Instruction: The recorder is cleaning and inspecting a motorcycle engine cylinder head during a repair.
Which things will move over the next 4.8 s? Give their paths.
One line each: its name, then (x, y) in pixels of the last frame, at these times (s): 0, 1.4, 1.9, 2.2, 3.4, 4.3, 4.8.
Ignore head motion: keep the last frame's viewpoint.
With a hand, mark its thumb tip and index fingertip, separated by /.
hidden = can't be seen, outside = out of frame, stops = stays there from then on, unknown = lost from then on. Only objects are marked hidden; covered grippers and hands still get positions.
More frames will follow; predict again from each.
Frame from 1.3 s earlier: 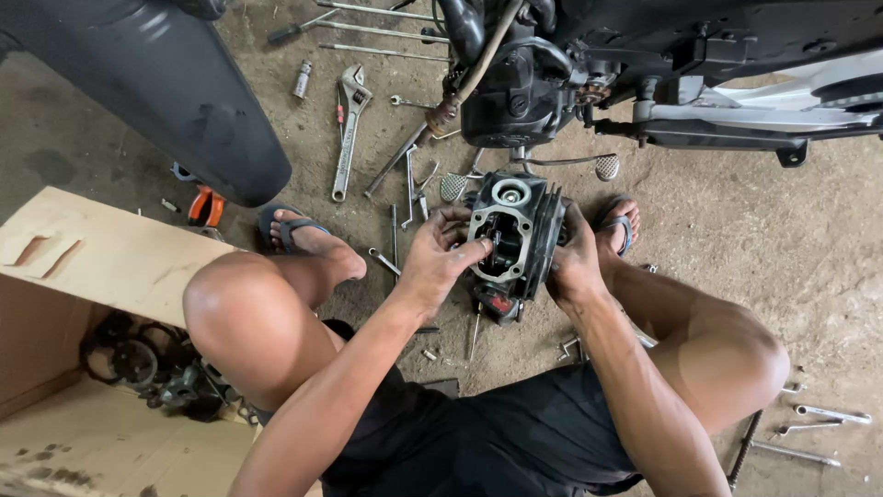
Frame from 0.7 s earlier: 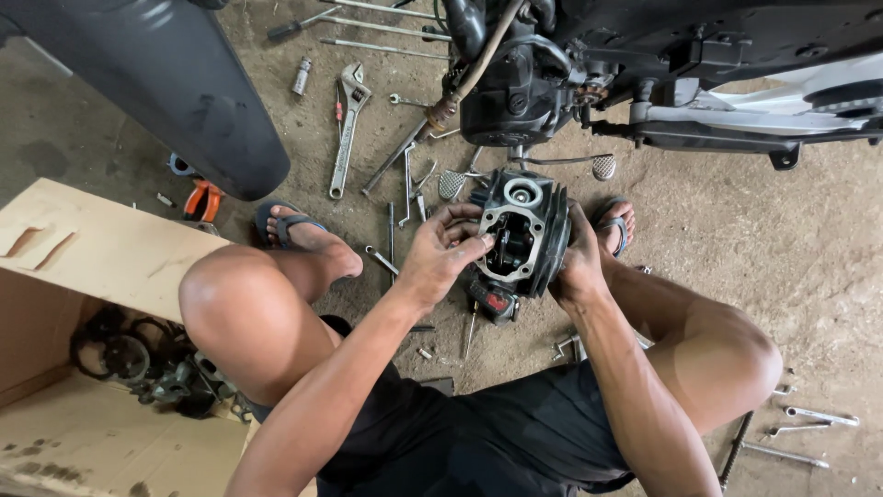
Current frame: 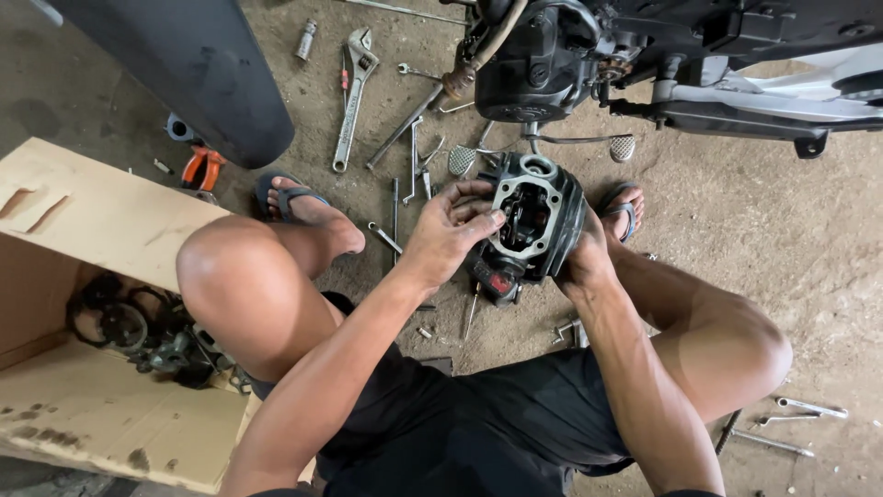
finned motorcycle cylinder head: (533, 217) (534, 219) (525, 219) (528, 219) (539, 224) (529, 223) (505, 261)
left hand: (502, 219)/(490, 189) (496, 231)/(494, 194) (497, 225)/(484, 195) (497, 224)/(482, 193) (512, 238)/(499, 195) (486, 184)/(491, 189) (425, 205)/(493, 202)
right hand: (530, 216)/(547, 197) (538, 216)/(564, 195) (533, 222)/(560, 206) (534, 221)/(562, 206) (546, 199)/(564, 195) (530, 255)/(568, 230) (550, 265)/(577, 216)

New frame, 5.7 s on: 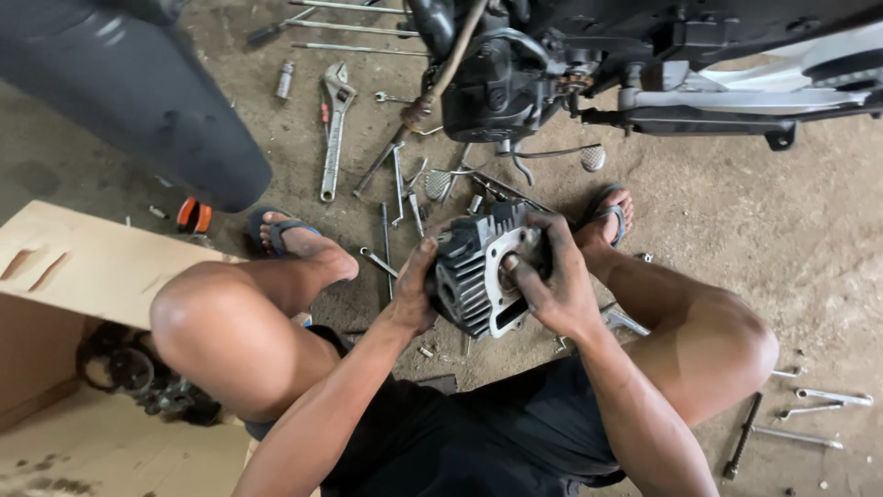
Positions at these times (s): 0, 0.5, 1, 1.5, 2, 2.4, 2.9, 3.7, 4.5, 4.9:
finned motorcycle cylinder head: (487, 271) (486, 267) (458, 256) (460, 256) (476, 270) (473, 257) (484, 281) (459, 276) stops
left hand: (435, 241)/(464, 219) (428, 229)/(462, 217) (381, 222)/(428, 211) (385, 213)/(431, 216) (419, 231)/(451, 220) (408, 226)/(444, 218) (460, 250)/(480, 232) (384, 231)/(433, 215) (380, 239)/(453, 213) (382, 235)/(448, 211)
right hand: (509, 268)/(525, 225) (537, 235)/(523, 211) (460, 331)/(462, 250) (470, 319)/(468, 270) (541, 265)/(535, 234) (543, 279)/(516, 256) (521, 229)/(512, 197) (530, 176)/(528, 155) (518, 215)/(491, 206) (517, 215)/(491, 207)

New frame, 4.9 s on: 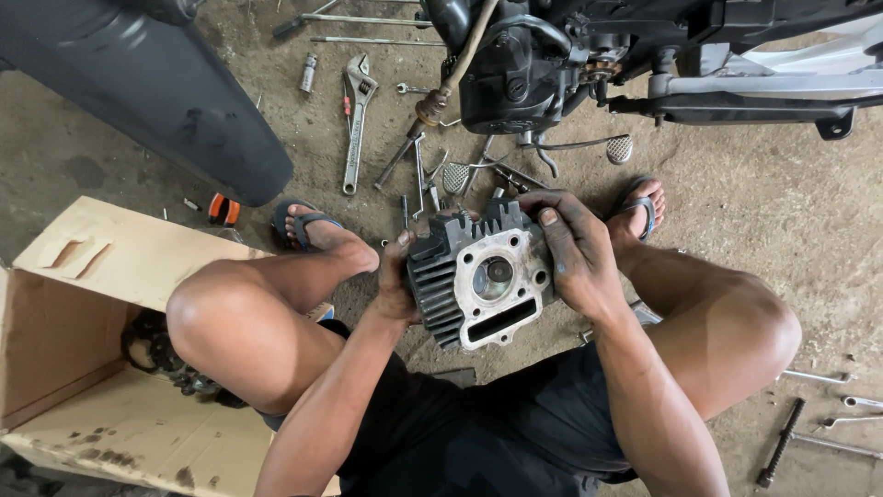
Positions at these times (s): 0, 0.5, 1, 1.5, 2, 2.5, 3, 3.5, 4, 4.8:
finned motorcycle cylinder head: (480, 279) (482, 282) (484, 282) (488, 281) (483, 275) (484, 271) (483, 269) (485, 266) (485, 261) (472, 257)
left hand: (406, 231)/(473, 207) (402, 235)/(473, 206) (411, 244)/(473, 209) (414, 245)/(472, 211) (416, 245)/(464, 208) (419, 243)/(465, 206) (422, 242)/(465, 205) (418, 239)/(463, 205) (428, 229)/(456, 208) (411, 222)/(452, 212)
right hand: (544, 212)/(518, 203) (545, 216)/(518, 207) (545, 225)/(522, 218) (548, 222)/(524, 215) (515, 273)/(518, 208) (510, 272)/(517, 208) (526, 255)/(517, 205) (511, 266)/(515, 207) (507, 254)/(512, 208) (522, 234)/(510, 201)

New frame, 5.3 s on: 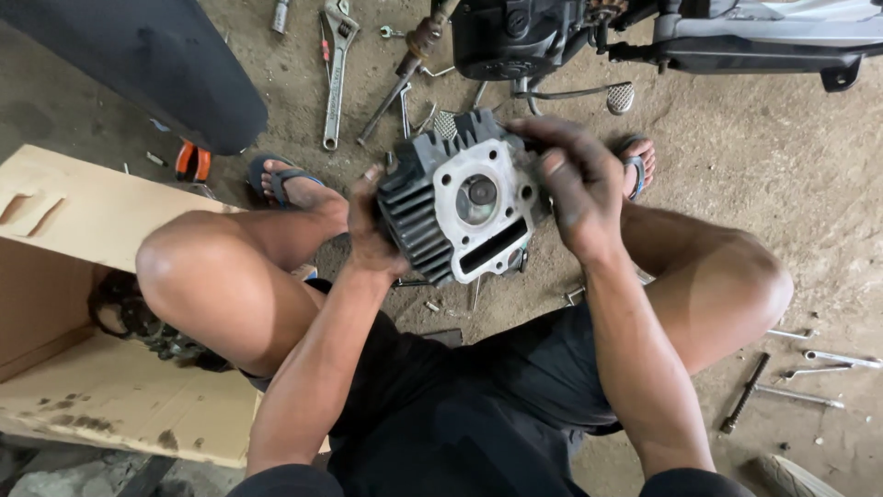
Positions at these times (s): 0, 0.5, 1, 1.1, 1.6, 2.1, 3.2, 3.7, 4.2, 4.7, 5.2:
finned motorcycle cylinder head: (461, 202) (465, 237) (463, 220) (462, 214) (453, 218) (437, 209) (479, 220) (491, 206) (478, 187) (475, 188) (478, 199)
screwdriver with yellow and black handle: (475, 295) hidden hidden hidden hidden hidden (580, 153) (573, 157) (529, 183) stops
left hand: (377, 153)/(415, 176) (379, 204)/(404, 223) (375, 186)/(397, 212) (377, 182)/(398, 205) (367, 192)/(413, 178) (339, 178)/(372, 199) (403, 208)/(433, 166) (466, 216)/(453, 154) (480, 178)/(441, 155) (465, 167)/(440, 174) (458, 178)/(439, 177)
right hand: (538, 151)/(515, 127) (520, 145)/(510, 145) (514, 194)/(509, 186) (515, 201)/(511, 192) (515, 219)/(512, 203) (484, 186)/(481, 162) (529, 202)/(541, 144) (582, 175)/(577, 139) (551, 212)/(530, 162) (538, 219)/(523, 178) (538, 201)/(527, 181)

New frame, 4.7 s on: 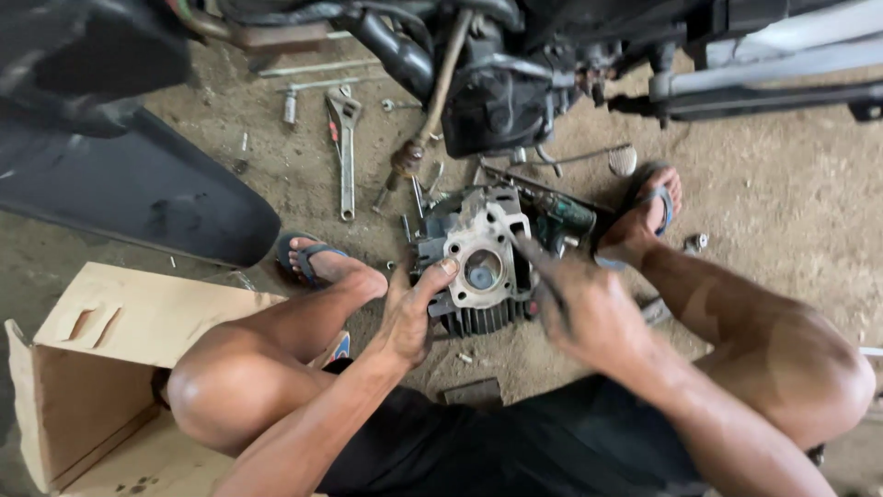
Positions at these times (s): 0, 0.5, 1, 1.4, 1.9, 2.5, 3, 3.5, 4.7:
left hand: (460, 253)/(441, 244) (455, 260)/(442, 244) (451, 264)/(436, 248) (452, 269)/(438, 252) (454, 263)/(450, 249) (454, 263)/(448, 249) (456, 267)/(447, 252) stops
right hand: (543, 290)/(523, 251) (542, 270)/(529, 248) (548, 283)/(517, 237) (534, 270)/(519, 242) (535, 275)/(518, 248) (534, 288)/(523, 269) (530, 277)/(522, 257) (534, 286)/(514, 265) (527, 275)/(517, 265)

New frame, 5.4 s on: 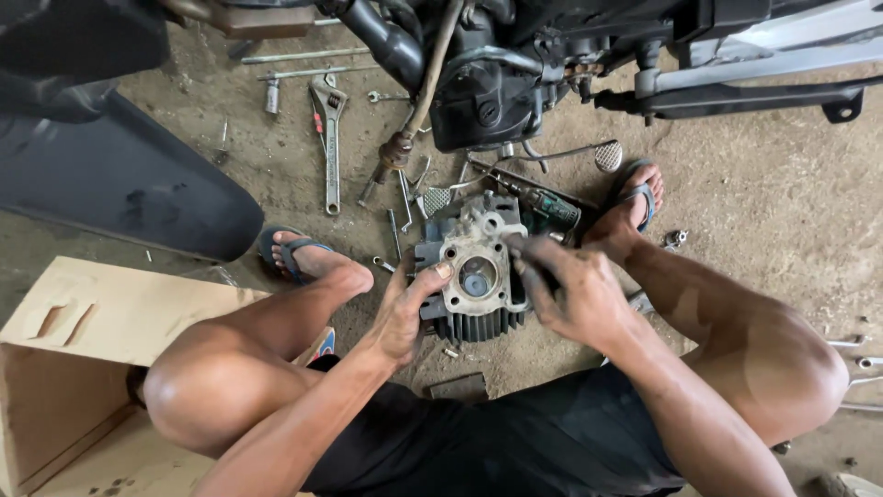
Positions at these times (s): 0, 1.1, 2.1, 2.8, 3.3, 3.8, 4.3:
screwdriver with yellow and black handle: (524, 254) (525, 251) (526, 257) (526, 249) (544, 270) (542, 256) (517, 258)
left hand: (436, 272)/(423, 256) (444, 263)/(432, 245) (442, 261)/(436, 242) (450, 266)/(427, 245) (459, 264)/(414, 240) (444, 261)/(415, 242) (443, 257)/(418, 241)
right hand: (521, 268)/(510, 250) (530, 264)/(511, 244) (526, 267)/(514, 251) (536, 260)/(516, 241) (538, 267)/(515, 249) (540, 257)/(521, 237) (516, 268)/(501, 250)

